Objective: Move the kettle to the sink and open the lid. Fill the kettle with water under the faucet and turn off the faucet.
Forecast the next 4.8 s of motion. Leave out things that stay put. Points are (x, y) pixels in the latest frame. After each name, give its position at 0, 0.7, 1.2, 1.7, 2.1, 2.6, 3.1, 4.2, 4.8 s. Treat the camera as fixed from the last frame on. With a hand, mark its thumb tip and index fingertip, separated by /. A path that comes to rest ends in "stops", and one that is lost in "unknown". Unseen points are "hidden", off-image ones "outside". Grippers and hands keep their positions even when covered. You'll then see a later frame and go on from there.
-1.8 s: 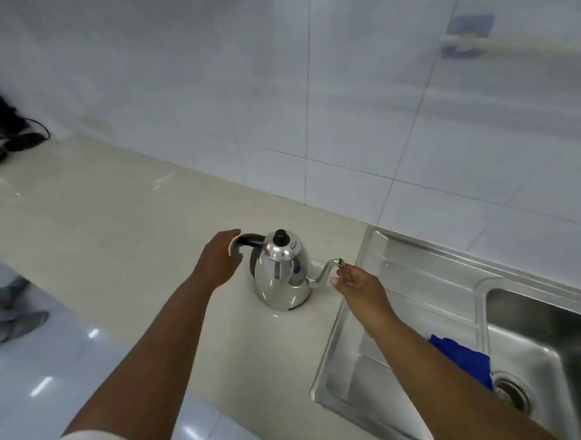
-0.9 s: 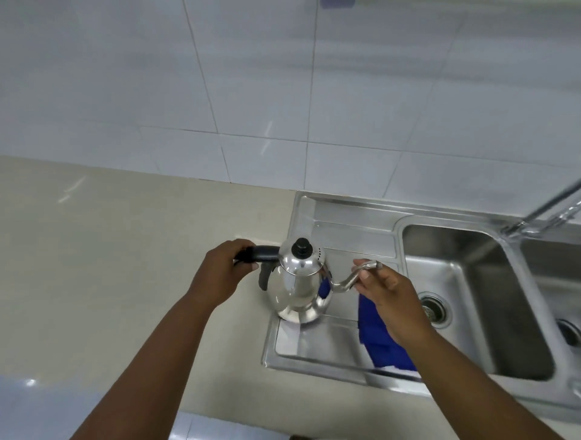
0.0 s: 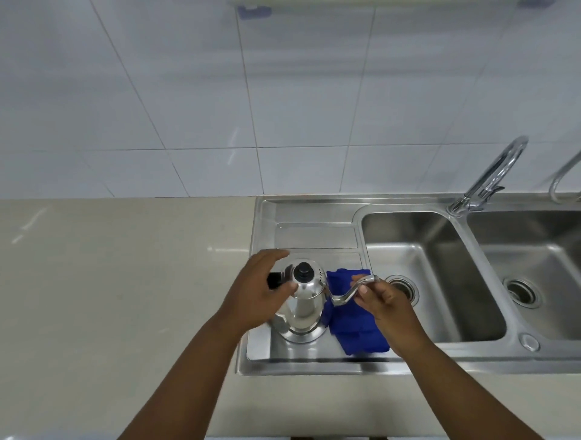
steel gooseneck kettle: (300, 308) (304, 307) (296, 304) (294, 305) (298, 303) (306, 303) (409, 281) (463, 238) (457, 234)
steel kettle lid with black knob: (304, 276) (305, 272) (197, 296) (194, 324) stops
chrome faucet lever: (494, 191) (494, 191) (494, 191) (494, 191) (494, 191) (494, 191) (494, 191) (505, 189) (503, 199)
left hand: (293, 283)/(289, 254) (310, 264)/(309, 256) (196, 292)/(188, 271) (193, 325)/(188, 310) (212, 306)/(198, 283) (261, 288)/(264, 272) (358, 261)/(361, 241) (423, 230)/(422, 219) (422, 223)/(420, 212)
right hand: (359, 288)/(352, 281) (359, 290)/(350, 283) (357, 289)/(347, 284) (357, 291)/(350, 282) (358, 286)/(352, 284) (368, 284)/(359, 278) (475, 266)/(465, 258) (515, 178)/(504, 183) (505, 223)/(500, 214)

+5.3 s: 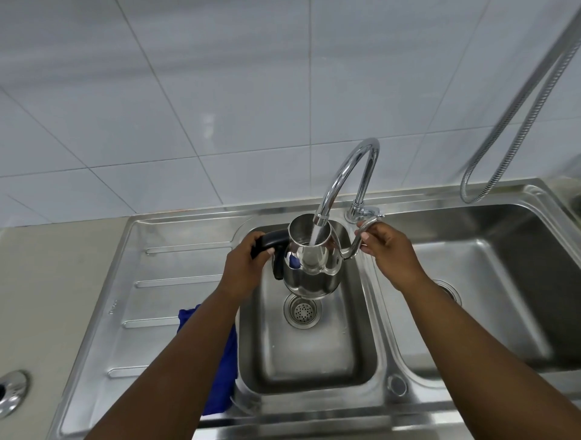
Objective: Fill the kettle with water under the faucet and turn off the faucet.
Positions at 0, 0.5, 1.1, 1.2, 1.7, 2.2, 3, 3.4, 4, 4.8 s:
chrome faucet lever: (372, 212) (372, 212) (372, 212) (372, 212) (372, 212) (372, 212) (376, 215) (376, 215) (376, 214) (378, 200)
right hand: (363, 236)/(357, 229) (363, 236)/(356, 230) (366, 235)/(358, 229) (366, 235)/(359, 228) (363, 236)/(356, 229) (360, 237)/(354, 230) (372, 218)/(371, 212) (375, 221)/(372, 211) (375, 220)/(371, 209) (379, 213)/(377, 194)

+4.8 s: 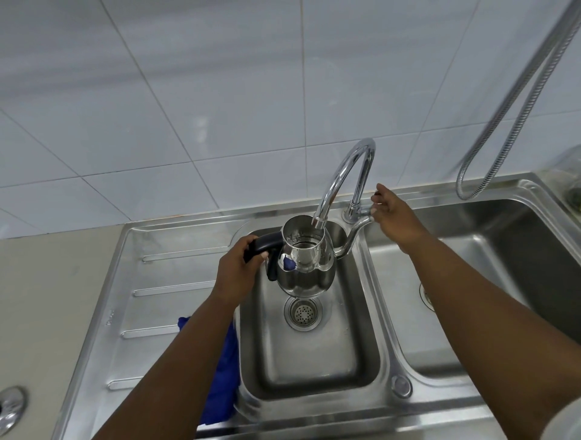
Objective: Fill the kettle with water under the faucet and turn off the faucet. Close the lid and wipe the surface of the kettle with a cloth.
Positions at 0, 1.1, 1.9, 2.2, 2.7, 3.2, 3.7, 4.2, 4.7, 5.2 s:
steel gooseneck kettle: (306, 261) (267, 321) (90, 384) (75, 386) (77, 386) (79, 386) (87, 381) (92, 379) stops
steel kettle lid with black knob: (8, 409) (8, 409) (8, 409) (8, 409) (8, 409) (8, 409) (19, 403) (19, 373) (92, 344) (93, 342)
left hand: (264, 255)/(262, 240) (214, 307)/(212, 293) (40, 371)/(35, 352) (32, 374)/(21, 358) (33, 375)/(23, 359) (36, 379)/(30, 350) outside outside (56, 366)/(60, 350) (60, 361)/(63, 352)
right hand: (377, 213)/(374, 194) (330, 291)/(321, 281) (168, 347)/(151, 344) (156, 353)/(129, 352) (154, 358)/(138, 351) (155, 358)/(135, 355) (152, 359)/(134, 357) (157, 359)/(139, 357) (159, 358)/(143, 355) (156, 357)/(142, 352)

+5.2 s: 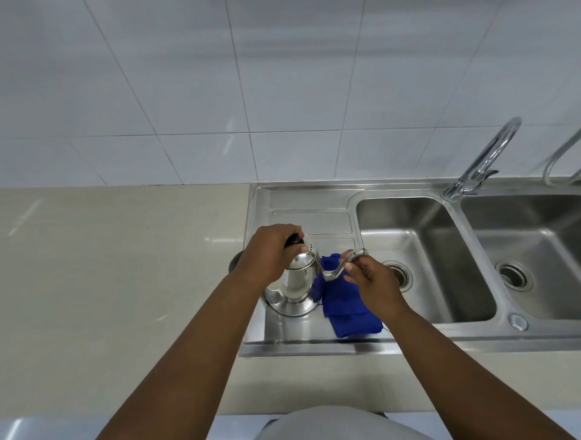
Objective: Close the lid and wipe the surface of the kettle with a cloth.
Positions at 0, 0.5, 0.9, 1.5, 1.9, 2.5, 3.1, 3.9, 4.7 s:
blue cloth: (349, 299) (349, 299) (349, 299) (349, 299) (346, 291) (322, 273) (317, 263) (318, 298) (322, 260)
left hand: (305, 247)/(301, 243) (307, 247)/(303, 236) (305, 250)/(301, 236) (304, 251)/(303, 233) (302, 251)/(301, 233) (304, 249)/(303, 233) (293, 240)/(305, 234) (294, 238)/(301, 235) (300, 239)/(304, 236)
right hand: (346, 265)/(341, 259) (346, 268)/(340, 261) (346, 263)/(339, 255) (328, 230)/(319, 227) (331, 305)/(346, 277) (323, 274)/(326, 247) (310, 276)/(320, 245) (315, 302)/(328, 283) (311, 288)/(319, 256)

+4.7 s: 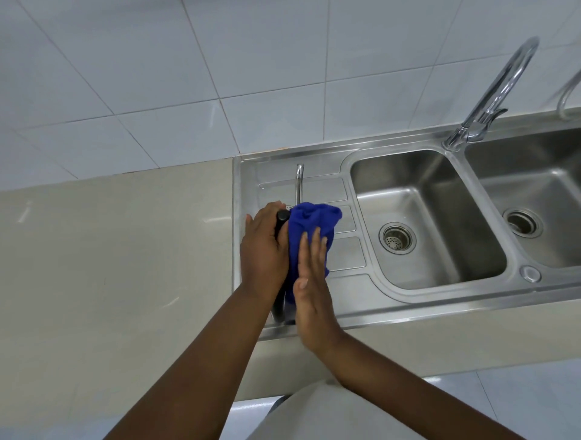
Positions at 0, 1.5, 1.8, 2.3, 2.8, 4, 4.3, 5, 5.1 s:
steel gooseneck kettle: (287, 259) (298, 254) (299, 248) (295, 248) (291, 252) (293, 243) (298, 243) stops
steel kettle lid with black knob: (283, 218) hidden (295, 216) (294, 211) (290, 212) (283, 225) stops
blue cloth: (310, 240) (312, 213) (319, 227) (310, 221) (302, 227) (321, 203) (328, 221) (322, 217) (323, 218)
left hand: (286, 217)/(291, 213) (295, 220)/(302, 207) (298, 216)/(291, 188) (293, 217)/(295, 196) (285, 217)/(292, 188) (301, 220)/(288, 189) (313, 222)/(273, 187) (312, 229)/(285, 190) (312, 227)/(286, 189)
right hand: (301, 273)/(309, 233) (317, 229)/(307, 200) (329, 209)/(314, 202) (321, 197)/(302, 196) (295, 176)/(278, 193) (330, 217)/(301, 205) (327, 217)/(306, 214) (314, 215)/(296, 216) (317, 211)/(297, 219)

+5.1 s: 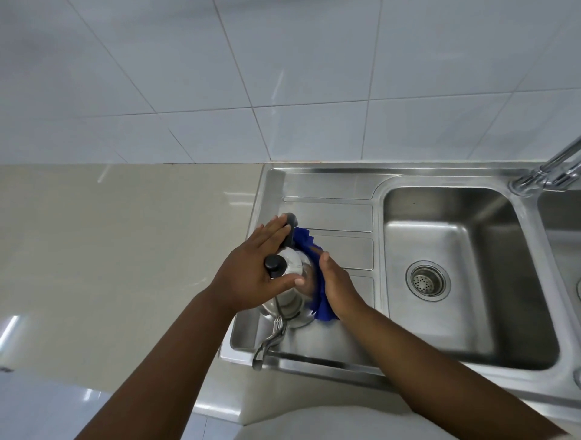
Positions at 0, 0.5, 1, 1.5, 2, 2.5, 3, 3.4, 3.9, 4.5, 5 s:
steel gooseneck kettle: (289, 291) (290, 286) (283, 291) (278, 301) (267, 301) (274, 303) (282, 304) (285, 299) (282, 293) stops
steel kettle lid with black knob: (280, 266) (281, 263) (281, 259) (281, 263) (276, 258) (286, 267) (289, 269) (288, 265) (282, 260) (280, 253) (285, 256)
blue cloth: (314, 272) (313, 274) (306, 270) (301, 273) (287, 281) (307, 291) (315, 295) (310, 311) (306, 310) (303, 275) (312, 276)
left hand: (304, 275)/(290, 223) (295, 250)/(279, 221) (296, 257)/(294, 218) (289, 263)/(283, 221) (280, 263)/(281, 218) (287, 266)/(289, 224) (292, 271)/(291, 231) (290, 265)/(291, 228) (286, 259)/(283, 234) (289, 259)/(299, 228) (292, 275)/(309, 221)
right hand: (320, 252)/(302, 251) (327, 261)/(309, 245) (339, 251)/(303, 234) (312, 234)/(290, 236) (291, 255)/(296, 237) (297, 300)/(324, 264) (299, 316)/(331, 276) (294, 319)/(328, 280) (289, 321)/(322, 286) (277, 307)/(313, 266) (293, 288)/(322, 250)

